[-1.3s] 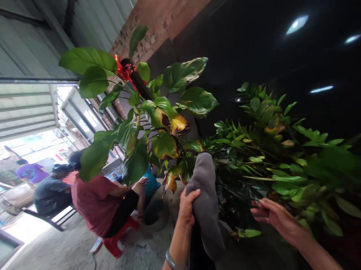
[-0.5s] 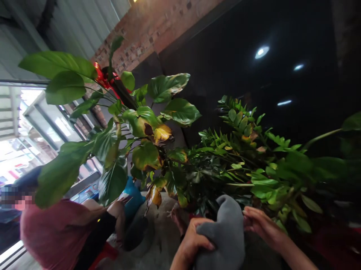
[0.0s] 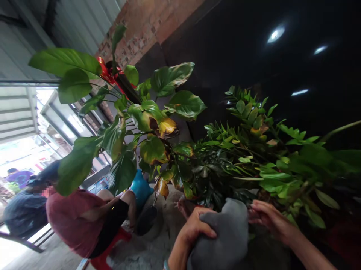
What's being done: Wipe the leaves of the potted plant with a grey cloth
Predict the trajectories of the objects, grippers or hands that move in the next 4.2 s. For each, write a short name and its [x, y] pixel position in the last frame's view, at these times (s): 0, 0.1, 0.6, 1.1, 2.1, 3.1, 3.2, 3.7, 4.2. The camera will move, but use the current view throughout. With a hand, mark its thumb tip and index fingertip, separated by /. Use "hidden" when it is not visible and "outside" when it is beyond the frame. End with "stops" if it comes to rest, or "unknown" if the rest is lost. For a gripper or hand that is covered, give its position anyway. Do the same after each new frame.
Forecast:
grey cloth: [225, 236] [216, 212] [199, 205] [193, 223] [227, 224] [227, 238] [224, 242] [197, 217] [205, 217]
left hand: [213, 228]/[216, 213] [202, 212]/[206, 197] [188, 209]/[187, 194] [188, 211]/[186, 203] [215, 224]/[214, 206] [218, 235]/[219, 221] [204, 248]/[205, 229] [193, 205]/[192, 200] [202, 207]/[200, 202]
right hand: [249, 204]/[256, 209] [249, 203]/[255, 208] [249, 202]/[253, 207] [249, 203]/[252, 205] [250, 202]/[253, 206] [248, 205]/[254, 209] [249, 204]/[254, 209] [244, 204]/[249, 206] [245, 203]/[249, 205]

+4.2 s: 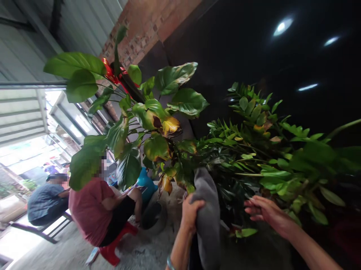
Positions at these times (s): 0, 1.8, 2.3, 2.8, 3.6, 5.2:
grey cloth: [208, 212] [209, 211] [215, 212] [229, 228] [226, 226] [256, 235]
left hand: [204, 203]/[202, 198] [200, 202]/[199, 191] [209, 194]/[207, 187] [225, 212]/[226, 205] [218, 221]/[219, 211] [243, 238]/[239, 215]

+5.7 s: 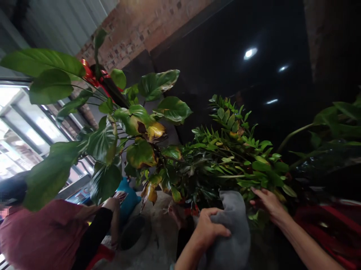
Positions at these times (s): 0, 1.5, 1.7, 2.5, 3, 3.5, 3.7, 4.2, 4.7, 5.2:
grey cloth: [232, 230] [197, 232] [177, 209] [190, 223] [202, 204] [207, 200] [220, 222] [221, 223] [221, 238] [219, 224]
left hand: [226, 226]/[222, 208] [189, 223]/[192, 214] [171, 205]/[171, 194] [186, 207]/[186, 202] [202, 202]/[200, 190] [207, 192]/[205, 185] [213, 215]/[213, 200] [216, 216]/[216, 203] [217, 231]/[220, 216] [219, 217]/[219, 203]
right hand: [248, 188]/[257, 191] [253, 192]/[257, 189] stops

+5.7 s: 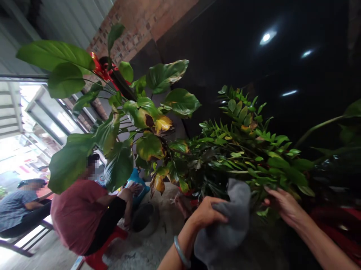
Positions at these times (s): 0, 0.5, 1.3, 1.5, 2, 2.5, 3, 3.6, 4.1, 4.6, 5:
grey cloth: [227, 221] [194, 207] [190, 209] [195, 174] [214, 162] [217, 173] [217, 177] [217, 167] [219, 177] [254, 246] [216, 186]
left hand: [226, 219]/[229, 205] [190, 194]/[188, 190] [185, 197]/[185, 188] [191, 174]/[187, 167] [212, 163]/[208, 158] [213, 170]/[211, 163] [212, 173]/[210, 165] [214, 168]/[212, 163] [216, 180]/[213, 172] [241, 266]/[242, 242] [216, 194]/[212, 181]

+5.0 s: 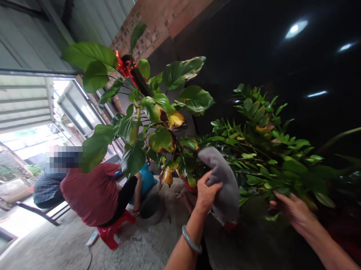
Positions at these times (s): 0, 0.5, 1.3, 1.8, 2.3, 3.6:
grey cloth: [224, 183] [235, 183] [203, 221] [203, 227] [209, 219] [223, 175]
left hand: [224, 191]/[220, 178] [234, 188]/[230, 176] [197, 205]/[197, 200] [202, 209]/[201, 206] [207, 203]/[205, 195] [218, 174]/[217, 166]

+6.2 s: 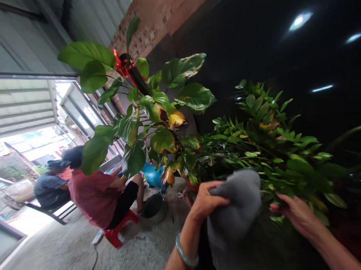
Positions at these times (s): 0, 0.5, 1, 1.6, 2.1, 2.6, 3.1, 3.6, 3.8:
grey cloth: [236, 208] [229, 209] [204, 235] [221, 206] [238, 196] [238, 202] [241, 212] [245, 219] [238, 181]
left hand: [232, 204]/[230, 189] [219, 205]/[218, 191] [203, 217]/[204, 212] [216, 201]/[212, 189] [226, 196]/[225, 178] [231, 199]/[234, 186] [236, 205]/[237, 195] [244, 217]/[245, 205] [230, 180]/[230, 170]

